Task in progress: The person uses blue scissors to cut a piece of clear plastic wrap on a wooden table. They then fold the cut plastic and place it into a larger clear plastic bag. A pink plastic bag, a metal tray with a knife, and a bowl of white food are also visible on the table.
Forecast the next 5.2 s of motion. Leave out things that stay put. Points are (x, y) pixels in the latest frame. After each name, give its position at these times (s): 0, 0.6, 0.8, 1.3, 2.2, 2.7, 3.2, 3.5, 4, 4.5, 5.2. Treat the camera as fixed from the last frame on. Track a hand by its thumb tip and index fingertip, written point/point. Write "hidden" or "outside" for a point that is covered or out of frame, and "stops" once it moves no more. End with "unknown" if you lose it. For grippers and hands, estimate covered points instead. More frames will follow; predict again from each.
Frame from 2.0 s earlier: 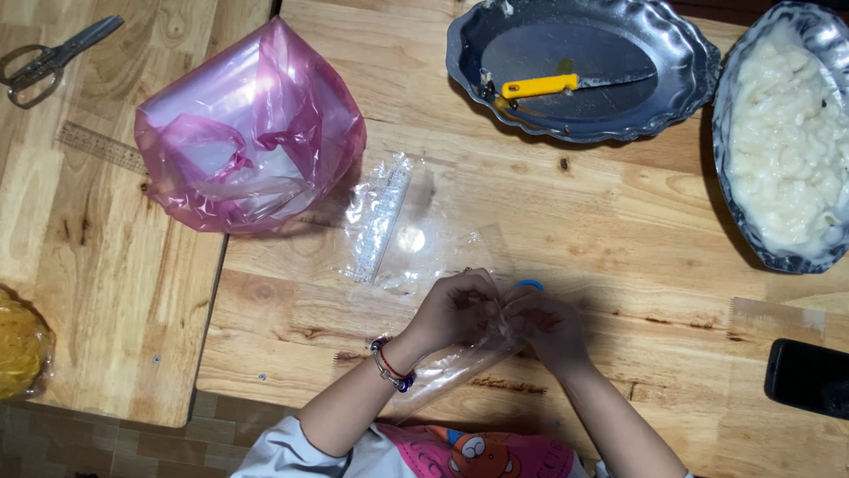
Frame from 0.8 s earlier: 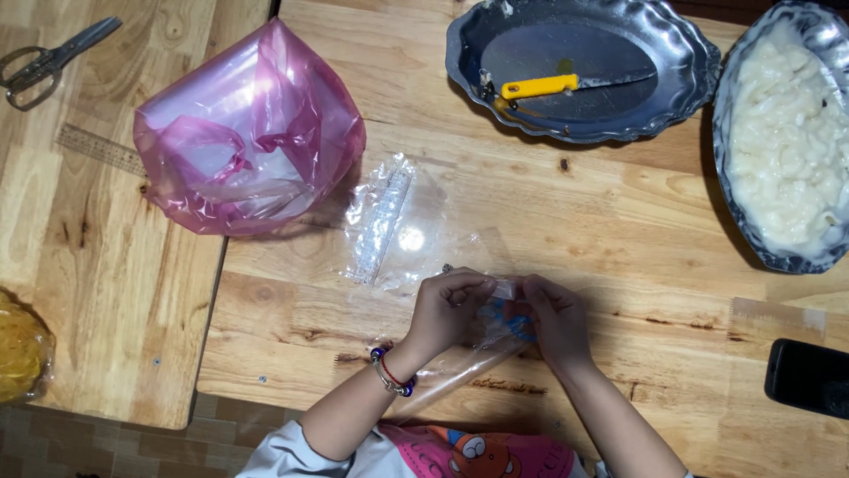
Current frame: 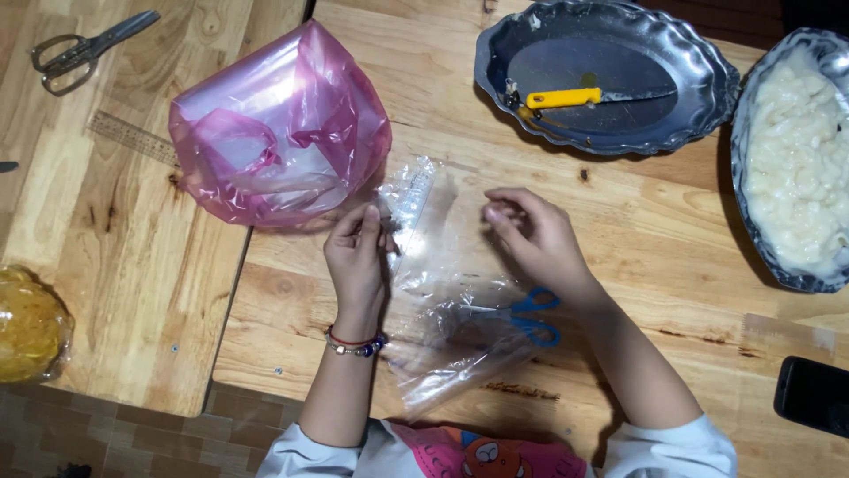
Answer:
small folded clear plastic piece: (381, 216) (397, 205) (398, 203) (420, 224) (515, 266) (522, 271) (525, 281) (524, 278) (526, 281) (531, 282) (543, 279)
clear plastic strip: hidden (449, 192) (449, 190) (484, 247) (533, 268) (542, 284) (545, 291) (546, 291) hidden hidden hidden
left hand: (378, 210)/(382, 206) (388, 200)/(388, 196) (389, 199)/(389, 195) (415, 215)/(420, 213) (507, 258)/(514, 255) (512, 270)/(513, 261) (518, 277)/(519, 271) (516, 275)/(517, 269) (523, 281)/(526, 273) (527, 286)/(527, 249) (513, 270)/(538, 261)
right hand: (491, 213)/(490, 196) (473, 180)/(466, 178) (488, 177)/(475, 173) (560, 236)/(543, 224) (599, 262)/(577, 233) (595, 274)/(552, 269) (578, 281)/(538, 257) (560, 281)/(538, 254) (533, 292)/(546, 251) (540, 284)/(559, 251) (554, 281)/(576, 247)

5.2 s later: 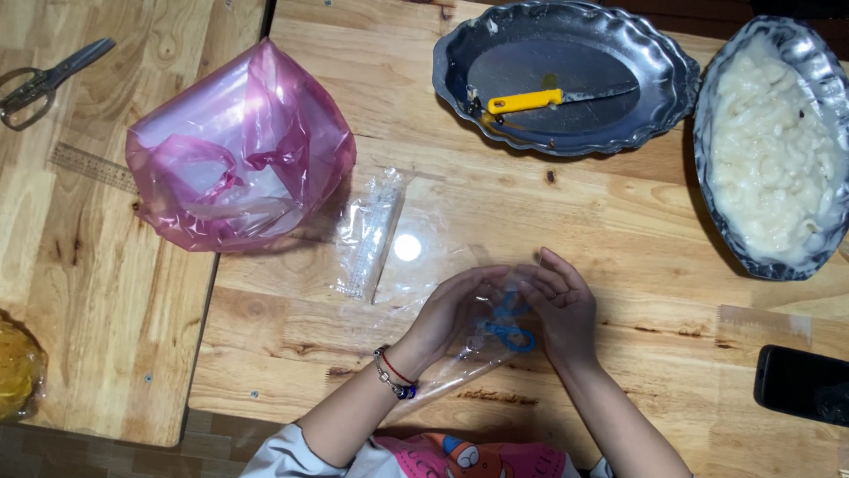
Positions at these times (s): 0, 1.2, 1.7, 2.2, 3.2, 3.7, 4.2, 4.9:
left hand: (480, 278)/(505, 267) (503, 302)/(499, 285) (481, 285)/(490, 284) (504, 307)/(498, 270) (454, 271)/(486, 252) (507, 305)/(504, 293) (499, 303)/(494, 298) (496, 297)/(498, 280)
right hand: (523, 286)/(544, 249) (515, 303)/(535, 268) (510, 302)/(530, 267) (516, 294)/(536, 258) (530, 282)/(523, 274) (517, 291)/(516, 279) (527, 279)/(511, 284) (509, 291)/(503, 288)

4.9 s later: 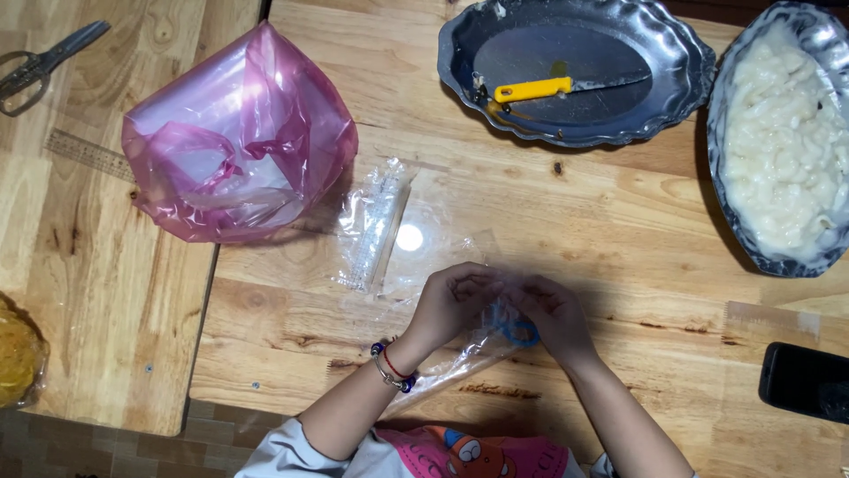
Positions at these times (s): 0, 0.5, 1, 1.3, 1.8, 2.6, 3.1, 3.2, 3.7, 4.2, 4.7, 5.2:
left hand: (501, 291)/(503, 274) (499, 286)/(500, 277) (504, 288)/(510, 276) (500, 289)/(504, 282) (499, 288)/(503, 279) (490, 297)/(503, 292) (489, 295)/(499, 284) (491, 298)/(497, 283) (495, 290)/(498, 262) (489, 292)/(502, 275) (504, 309)/(509, 280) (491, 297)/(501, 290)
right hand: (513, 285)/(507, 282) (517, 282)/(510, 277) (519, 285)/(516, 279) (520, 287)/(518, 281) (521, 291)/(517, 280) (530, 293)/(525, 292) (520, 299)/(522, 286) (519, 297)/(523, 285) (520, 291)/(522, 282) (519, 304)/(518, 295) (528, 288)/(543, 288) (515, 308)/(515, 288)

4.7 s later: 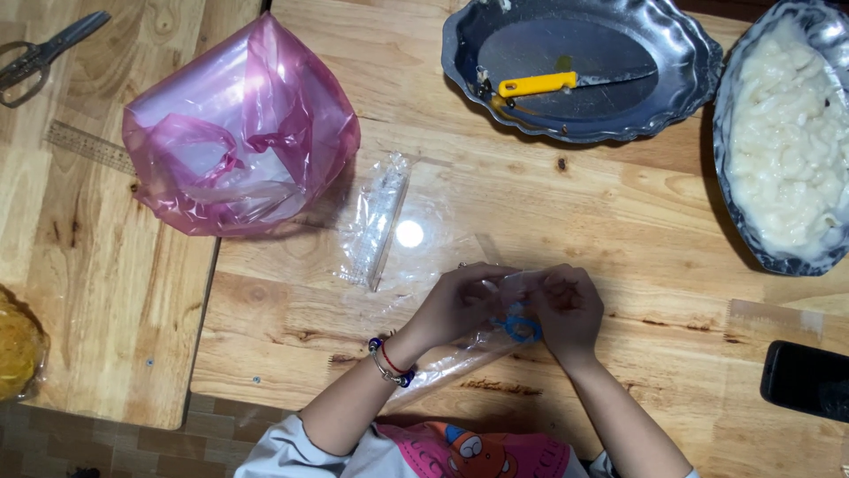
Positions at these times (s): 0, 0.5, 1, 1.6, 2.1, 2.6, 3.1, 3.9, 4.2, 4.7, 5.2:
small folded clear plastic piece: (519, 285) (511, 293) (518, 286) (502, 276) (518, 282) (500, 272) (492, 278) (493, 295) (502, 275) (506, 280) (504, 289)
left hand: (507, 305)/(512, 276) (494, 294)/(504, 286) (504, 297)/(514, 288) (498, 288)/(507, 267) (507, 297)/(506, 291) (490, 271)/(494, 257) (491, 260)/(492, 254) (499, 274)/(491, 287) (494, 272)/(494, 264) (491, 273)/(488, 265) (502, 283)/(506, 273)
right hand: (530, 284)/(546, 285) (517, 304)/(518, 284) (527, 285)/(520, 279) (515, 271)/(512, 267) (514, 284)/(525, 259) (509, 276)/(507, 267) (506, 277)/(505, 271) (498, 294)/(502, 292) (521, 277)/(515, 271) (526, 298)/(527, 278) (500, 301)/(513, 285)

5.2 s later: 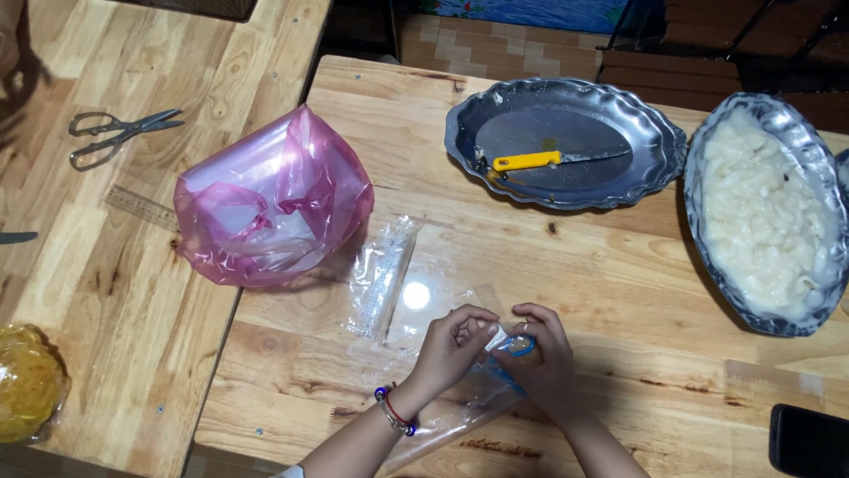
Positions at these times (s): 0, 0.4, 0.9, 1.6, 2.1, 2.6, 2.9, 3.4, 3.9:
small folded clear plastic piece: (499, 337) (514, 327) (528, 325) hidden hidden hidden hidden (487, 317) hidden
clear plastic ruler: (385, 280) (385, 280) (385, 280) (385, 282) (406, 282) (416, 275) stops
pile of clear plastic pieces: (374, 275) (374, 275) (374, 275) (375, 287) (401, 285) (388, 285) (385, 282) stops
left hand: (496, 330)/(499, 321) (499, 339)/(499, 308) (355, 266)/(360, 264) (341, 240)/(349, 247) (376, 263)/(363, 256) (370, 257)/(365, 251) (365, 261)/(359, 244) (470, 351)/(461, 311) (474, 320)/(472, 316)
right hand: (495, 349)/(507, 334) (519, 328)/(512, 333) (529, 324)/(519, 334) (405, 253)/(395, 233) (431, 280)/(441, 274) (438, 248)/(438, 246) (464, 230)/(464, 210) (501, 310)/(479, 291) (605, 363)/(592, 335)

